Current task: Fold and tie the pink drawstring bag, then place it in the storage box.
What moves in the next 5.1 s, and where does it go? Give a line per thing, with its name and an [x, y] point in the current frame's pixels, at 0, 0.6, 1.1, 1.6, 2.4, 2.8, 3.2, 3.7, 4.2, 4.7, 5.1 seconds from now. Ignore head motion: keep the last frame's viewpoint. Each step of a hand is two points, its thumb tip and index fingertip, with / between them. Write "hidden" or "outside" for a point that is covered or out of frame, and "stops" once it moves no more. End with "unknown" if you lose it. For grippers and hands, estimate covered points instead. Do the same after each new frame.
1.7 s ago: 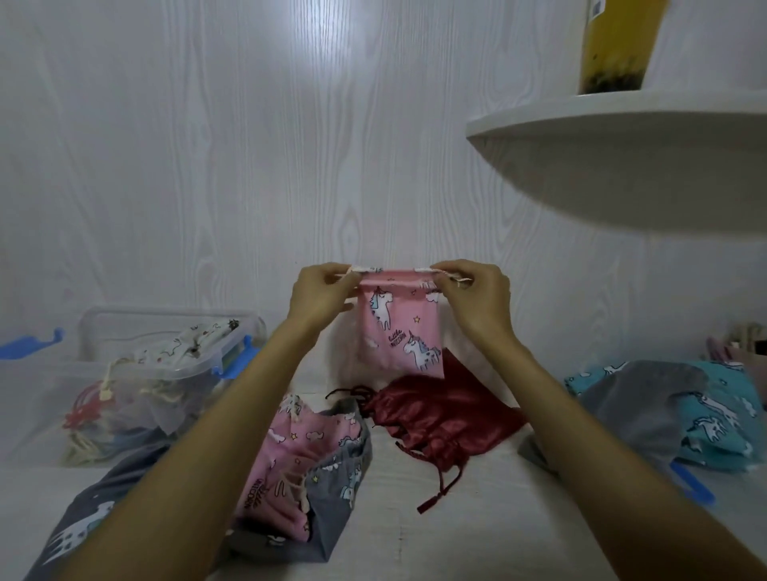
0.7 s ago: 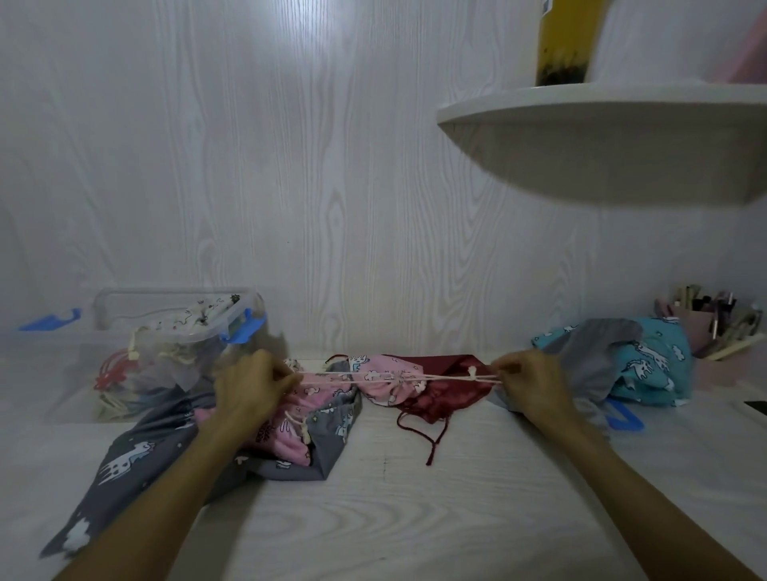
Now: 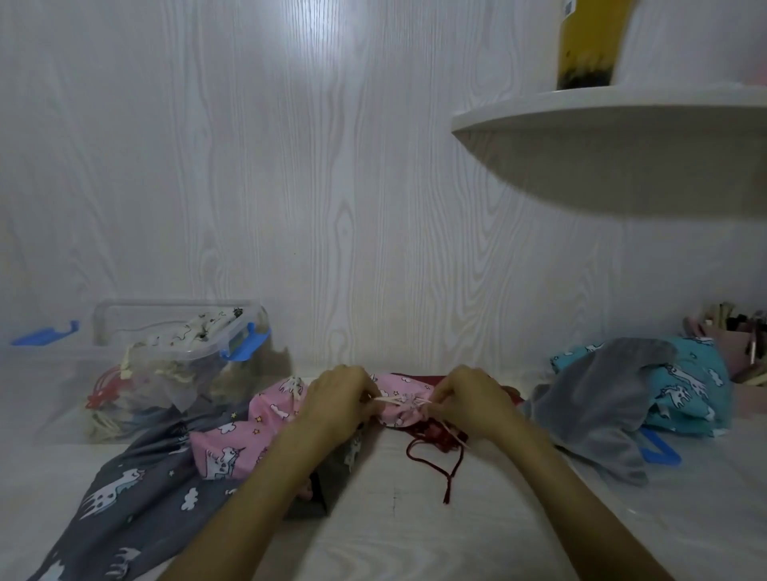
small pink unicorn drawstring bag: [403, 399] [399, 390] [400, 392] [391, 388] [385, 379] [390, 393] [396, 427] [394, 408] [391, 387] [389, 392] [391, 395]
left hand: [386, 399]/[381, 393] [370, 358]/[375, 357] [368, 370]/[361, 393] [377, 340]/[387, 343] [369, 319]/[387, 329] [386, 332]/[399, 338] [436, 397]/[438, 421] [401, 365]/[406, 393] [391, 343]/[398, 339] [391, 357]/[395, 348] [390, 356]/[388, 339]
right hand: [419, 407]/[429, 416] [410, 367]/[416, 377] [408, 369]/[414, 379] [403, 370]/[404, 383] [396, 376]/[399, 401] [398, 365]/[412, 395] [407, 339]/[428, 368] [401, 383]/[391, 378] [407, 352]/[411, 371] [392, 357]/[381, 355] [395, 359]/[392, 364]

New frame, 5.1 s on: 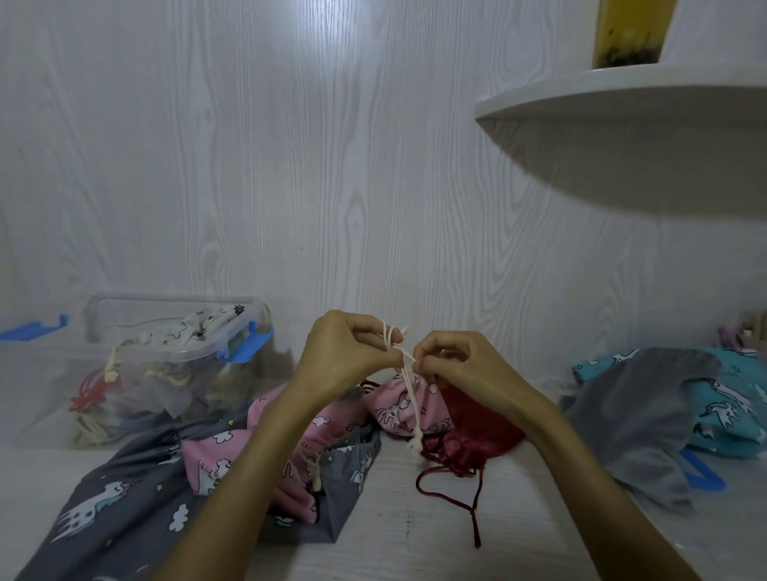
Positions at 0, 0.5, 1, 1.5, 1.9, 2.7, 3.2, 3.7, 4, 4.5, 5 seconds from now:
small pink unicorn drawstring bag: [407, 407] [407, 403] [415, 396] [417, 386] [388, 422] [389, 418] [384, 425] [397, 445] [398, 430] [414, 423] [416, 425]
left hand: [407, 362]/[405, 344] [422, 343]/[405, 340] [407, 325]/[414, 328] [389, 317]/[396, 311] [393, 331]/[404, 336] [392, 319]/[405, 322] [396, 332]/[412, 341] [450, 379]/[428, 413] [424, 343]/[426, 372] [428, 344]/[427, 334] [427, 349]/[426, 335]
right hand: [411, 366]/[409, 372] [412, 356]/[397, 357] [437, 317]/[451, 343] [470, 277]/[476, 302] [417, 345]/[421, 348] [405, 342]/[399, 357] [436, 337]/[464, 371] [419, 315]/[408, 324] [432, 374]/[428, 382] [444, 358]/[441, 367] [419, 349]/[406, 347]

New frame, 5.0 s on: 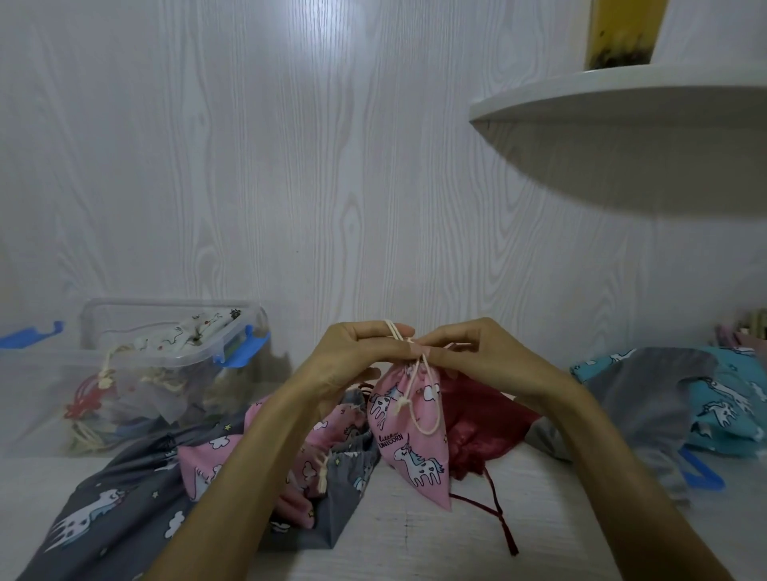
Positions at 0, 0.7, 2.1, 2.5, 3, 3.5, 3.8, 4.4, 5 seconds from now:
small pink unicorn drawstring bag: [412, 429] [409, 447] [406, 434] [404, 430] [402, 433] [392, 443] [374, 447] [309, 324] [177, 329]
left hand: [423, 352]/[421, 337] [406, 358]/[405, 349] [399, 346]/[407, 335] [393, 326]/[393, 333] [392, 334]/[393, 344] [396, 365]/[392, 375] [331, 367]/[323, 387] [267, 310]/[280, 288] [94, 377]/[127, 357]
right hand: [415, 352]/[402, 350] [405, 364]/[403, 366] [421, 334]/[414, 344] [424, 336]/[425, 344] [417, 349]/[416, 355] [421, 402]/[396, 341] [405, 491]/[384, 436] [344, 313]/[339, 303] [205, 314]/[186, 320]

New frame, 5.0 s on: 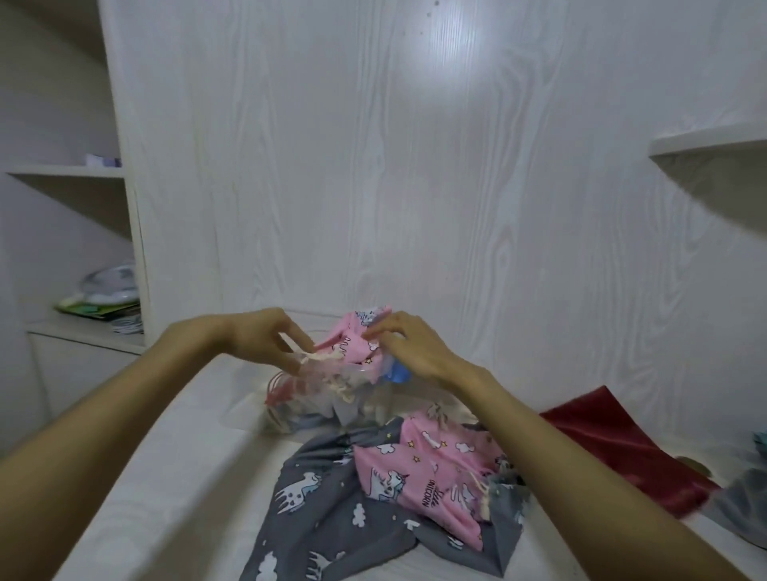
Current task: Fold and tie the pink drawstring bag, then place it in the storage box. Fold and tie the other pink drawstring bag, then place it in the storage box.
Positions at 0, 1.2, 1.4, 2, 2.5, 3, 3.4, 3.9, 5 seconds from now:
small pink unicorn drawstring bag: [351, 343] [341, 363] stops
larger pink unicorn drawstring bag: [431, 477] [431, 477] [442, 472] [460, 428] [548, 423] [586, 466] [593, 470] [586, 471] [580, 460]
left hand: [300, 377]/[317, 362] [448, 392]/[455, 394] [438, 412]/[437, 411] [473, 316]/[466, 329] [485, 390]/[502, 386] [497, 465]/[491, 471] [442, 452]/[442, 455] [557, 488]/[548, 464] [531, 456]/[543, 496]
right hand: [380, 334]/[361, 336] [477, 426]/[462, 401] [491, 453]/[483, 424] [542, 347]/[539, 343] [610, 436]/[602, 410] [685, 490]/[686, 482] outside/[765, 542] [630, 499]/[627, 502] [597, 515]/[608, 534]

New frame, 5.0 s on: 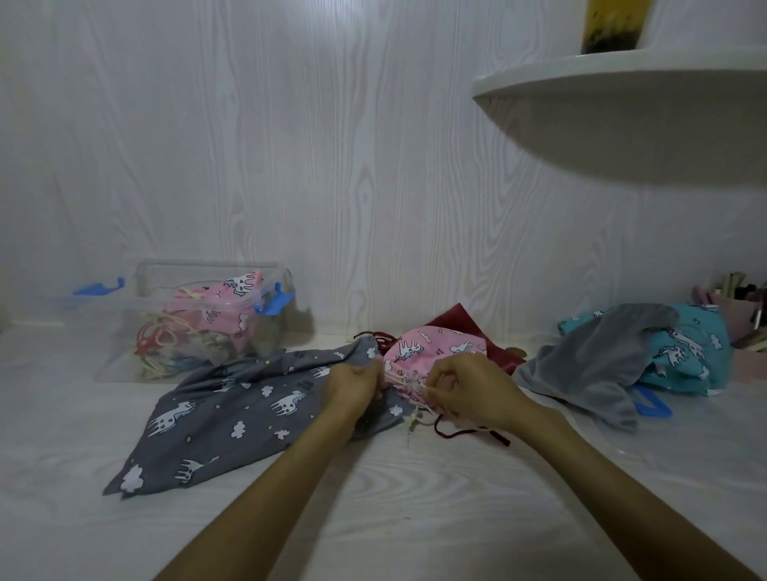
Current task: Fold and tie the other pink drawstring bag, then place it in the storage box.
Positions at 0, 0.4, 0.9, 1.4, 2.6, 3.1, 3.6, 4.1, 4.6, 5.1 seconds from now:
larger pink unicorn drawstring bag: [425, 357] [403, 332] [403, 336] [429, 348] [412, 327] [414, 336] [414, 333] [417, 333] [419, 322] [415, 315]
left hand: [381, 357]/[388, 385] [354, 288]/[370, 290] [374, 276]/[383, 285] [424, 323]/[427, 339] [394, 301]/[399, 295] [390, 312]/[394, 300] [405, 296]/[399, 293] [403, 294]/[410, 290] [401, 287]/[409, 280] [384, 269]/[396, 269]
right hand: [422, 389]/[427, 399] [407, 319]/[408, 333] [402, 334]/[409, 347] [433, 289]/[451, 319] [413, 274]/[410, 306] [393, 325]/[397, 321] [405, 301]/[399, 310] [418, 300]/[428, 313] [432, 268]/[438, 288] [424, 262]/[432, 289]

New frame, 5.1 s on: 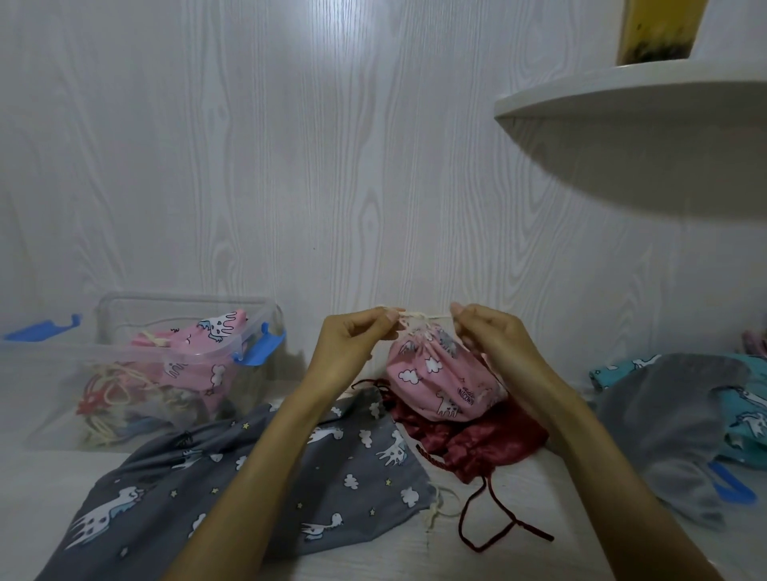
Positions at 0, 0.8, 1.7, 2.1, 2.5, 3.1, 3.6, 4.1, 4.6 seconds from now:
larger pink unicorn drawstring bag: [440, 376] [440, 390] [437, 393] [434, 394] [434, 389] [421, 374] [445, 416] [448, 427] [445, 418]
left hand: [396, 311]/[410, 312] [409, 365]/[423, 333] [372, 321]/[362, 322] [381, 363]/[392, 370] [383, 316]/[390, 333] [352, 295]/[370, 295] [432, 387]/[443, 409] [425, 361]/[437, 400] [409, 358]/[419, 383]
right hand: [446, 304]/[456, 338] [448, 299]/[439, 321] [428, 333]/[428, 342] [425, 329]/[419, 333] [418, 348]/[420, 334] [413, 348]/[416, 381] [448, 306]/[465, 348] [445, 396]/[420, 381] [471, 311]/[468, 339]

